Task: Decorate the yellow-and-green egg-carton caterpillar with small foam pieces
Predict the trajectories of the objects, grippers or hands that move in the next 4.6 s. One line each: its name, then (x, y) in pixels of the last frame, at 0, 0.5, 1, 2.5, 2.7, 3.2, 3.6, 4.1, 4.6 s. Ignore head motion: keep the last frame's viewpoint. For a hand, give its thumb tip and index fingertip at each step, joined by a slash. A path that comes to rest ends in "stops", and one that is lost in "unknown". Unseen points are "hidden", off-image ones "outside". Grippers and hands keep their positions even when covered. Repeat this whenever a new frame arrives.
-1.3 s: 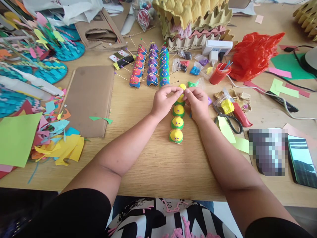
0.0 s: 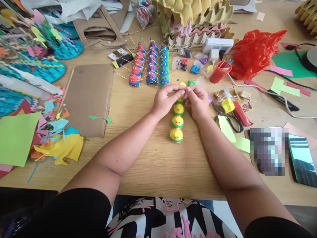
right hand: (188, 86)/(185, 94) (187, 86)/(185, 95) (187, 86)/(185, 94) (188, 85)/(185, 95) (190, 83)/(185, 94) (190, 83)/(186, 92) (193, 82)/(188, 96) (191, 84)/(185, 94) (186, 86)/(182, 92)

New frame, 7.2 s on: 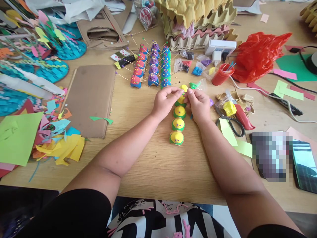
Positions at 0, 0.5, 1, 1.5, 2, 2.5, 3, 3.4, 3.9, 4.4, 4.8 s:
right hand: (189, 86)/(184, 98) (188, 88)/(184, 98) (189, 87)/(185, 96) (187, 89)/(183, 98) (187, 88)/(183, 95) (183, 89)/(181, 96) stops

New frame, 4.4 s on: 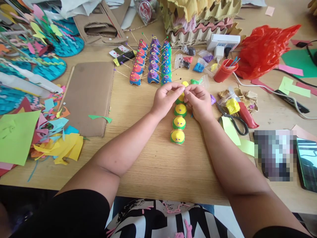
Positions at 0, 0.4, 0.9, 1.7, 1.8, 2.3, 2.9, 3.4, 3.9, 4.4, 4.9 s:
right hand: (185, 88)/(184, 91) (185, 88)/(185, 92) (186, 87)/(185, 92) (187, 86)/(187, 92) (187, 86)/(187, 91) (186, 86)/(188, 91) (187, 86)/(187, 90) (185, 87)/(188, 91) (190, 84)/(183, 87) stops

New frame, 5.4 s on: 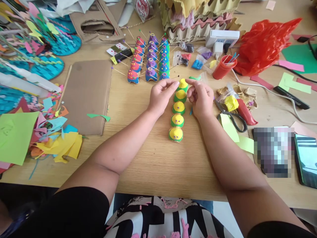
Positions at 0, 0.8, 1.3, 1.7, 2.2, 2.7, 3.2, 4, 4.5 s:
tiny purple foam piece: (179, 83) (186, 91) (181, 109) (180, 108) hidden hidden hidden hidden hidden
left hand: (179, 82)/(178, 84) (187, 90)/(182, 91) (179, 108)/(178, 109) (180, 108)/(178, 108) (180, 110)/(178, 111) (180, 108)/(176, 111) (179, 108)/(176, 108) (180, 106)/(180, 100) (181, 103)/(178, 96)
right hand: (198, 76)/(183, 82) (198, 72)/(184, 84) (195, 72)/(183, 85) (189, 75)/(183, 86) (201, 69)/(184, 88) (201, 69)/(188, 89) (197, 69)/(187, 88) (195, 71)/(186, 88) (191, 76)/(185, 85)

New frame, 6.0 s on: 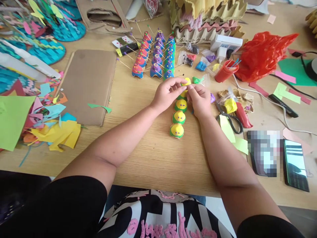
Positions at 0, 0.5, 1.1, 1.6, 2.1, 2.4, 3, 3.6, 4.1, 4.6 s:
left hand: (187, 87)/(186, 83) (185, 86)/(185, 82) (185, 86)/(189, 83) (186, 87)/(192, 84) (182, 82)/(187, 81) (184, 83)/(187, 82) (185, 84)/(187, 83) (183, 82)/(186, 82) stops
right hand: (189, 82)/(185, 93) (185, 85)/(182, 93) (197, 79)/(186, 94) (195, 80)/(187, 96) (191, 82)/(183, 90) (194, 79)/(185, 92) (199, 77)/(186, 90) (201, 77)/(187, 91) (197, 78)/(186, 88) (195, 79)/(188, 84)

